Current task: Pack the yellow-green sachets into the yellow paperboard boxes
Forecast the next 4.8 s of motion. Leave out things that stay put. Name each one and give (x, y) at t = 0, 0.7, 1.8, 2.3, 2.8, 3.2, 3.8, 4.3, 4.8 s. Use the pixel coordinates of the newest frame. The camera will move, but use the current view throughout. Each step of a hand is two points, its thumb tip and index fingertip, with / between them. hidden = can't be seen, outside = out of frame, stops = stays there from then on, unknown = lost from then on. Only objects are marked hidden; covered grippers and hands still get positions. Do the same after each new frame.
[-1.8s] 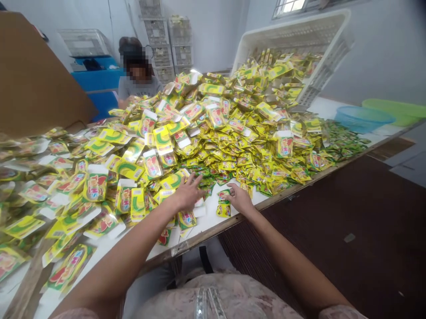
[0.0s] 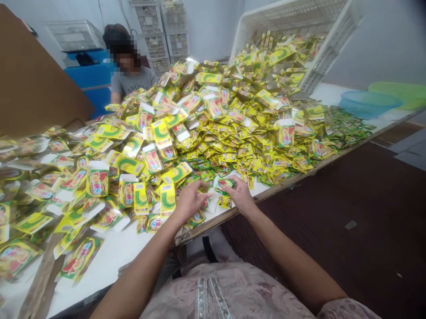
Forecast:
yellow paperboard box: (206, 200) (207, 197) (192, 214) (185, 217) (177, 224) (175, 226) (172, 231) hidden hidden
small yellow sachet: (225, 202) (225, 202) (221, 199) (218, 199) (216, 196) (201, 198) hidden hidden hidden
left hand: (211, 195)/(209, 188) (207, 192)/(199, 192) (200, 206)/(194, 199) (197, 207)/(191, 200) (195, 209)/(190, 201) (195, 212)/(193, 203) (195, 210)/(194, 204) unknown
right hand: (220, 186)/(222, 183) (215, 185)/(215, 183) (218, 201)/(220, 199) (219, 194)/(217, 187) (210, 189)/(220, 192) (201, 201)/(209, 201) (193, 222)/(195, 208) (202, 188)/(199, 182) (226, 170)/(224, 171)

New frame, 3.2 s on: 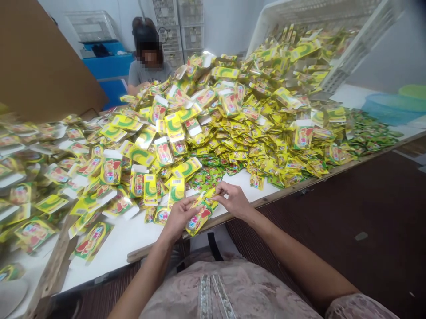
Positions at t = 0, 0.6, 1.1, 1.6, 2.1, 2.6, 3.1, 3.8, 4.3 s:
yellow paperboard box: (202, 210) (202, 210) (202, 210) (202, 210) (208, 208) (205, 205) (210, 202) (204, 211) (194, 209)
small yellow sachet: hidden hidden hidden (236, 162) (229, 191) (218, 200) (218, 185) (213, 194) hidden
right hand: (210, 197)/(218, 198) (201, 217)/(204, 204) (211, 185)/(208, 178) (236, 169)/(233, 170) (229, 192)/(232, 186) (216, 197)/(221, 198) (217, 181)/(220, 182) (211, 193)/(214, 196) (219, 177)/(212, 173)

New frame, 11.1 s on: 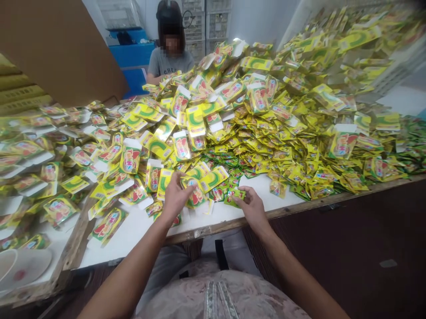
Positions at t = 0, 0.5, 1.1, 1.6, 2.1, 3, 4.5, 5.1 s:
yellow paperboard box: (194, 195) (198, 206) (208, 217) (214, 214) (204, 215) (204, 218) hidden hidden
small yellow-green sachet: (234, 196) (220, 197) (220, 196) hidden hidden hidden hidden hidden
small yellow sachet: hidden hidden hidden (271, 188) (221, 196) (213, 200) hidden hidden
left hand: (195, 187)/(188, 176) (198, 201)/(193, 197) (211, 207)/(208, 206) (217, 203)/(213, 197) (209, 205)/(206, 199) (208, 206)/(207, 201) (218, 198)/(215, 191) (220, 198)/(220, 199)
right hand: (231, 197)/(235, 191) (215, 197)/(218, 193) (216, 198)/(214, 194) (270, 193)/(269, 187) (228, 190)/(222, 188) (214, 200)/(213, 196) (230, 199)/(229, 198) (239, 195)/(247, 199)

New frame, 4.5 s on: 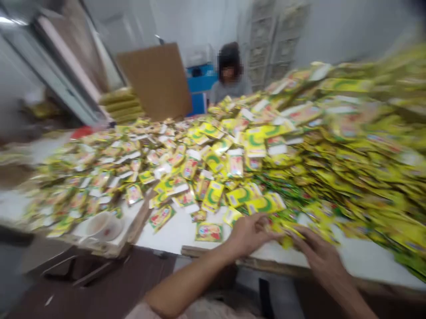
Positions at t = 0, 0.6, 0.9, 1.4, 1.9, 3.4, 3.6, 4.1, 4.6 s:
yellow paperboard box: (232, 215) (232, 215) (232, 215) (236, 220) (251, 226) (245, 234) (244, 234) (236, 219) hidden
small yellow-green sachet: (292, 233) (302, 237) (300, 237) (283, 232) (295, 235) hidden hidden hidden hidden
left hand: (272, 230)/(267, 220) (271, 231)/(270, 232) (266, 228)/(269, 217) (271, 223)/(265, 222) (244, 234)/(254, 220) (253, 236)/(251, 228) (250, 240)/(247, 231) (237, 218)/(233, 213) unknown
right hand: (288, 237)/(284, 236) (301, 237)/(312, 247) (299, 236)/(314, 249) (286, 233)/(292, 237) (299, 237)/(310, 246) (258, 225)/(256, 224) (251, 224)/(249, 228) (262, 228)/(262, 216) (290, 233)/(296, 223)

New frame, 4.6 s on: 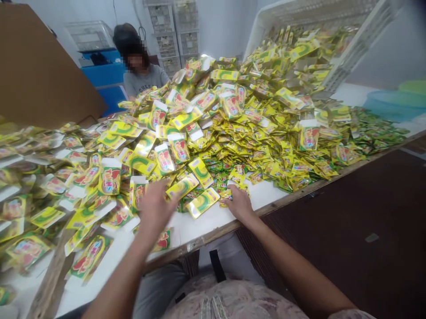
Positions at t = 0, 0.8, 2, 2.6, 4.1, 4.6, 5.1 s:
yellow paperboard box: (203, 203) (203, 218) (196, 222) (194, 221) (194, 223) (182, 232) hidden
right hand: (224, 198)/(226, 188) (210, 206)/(209, 201) (212, 200)/(211, 200) (211, 196)/(206, 197) (201, 210)/(200, 198) (190, 218)/(187, 202) (205, 184)/(208, 177)

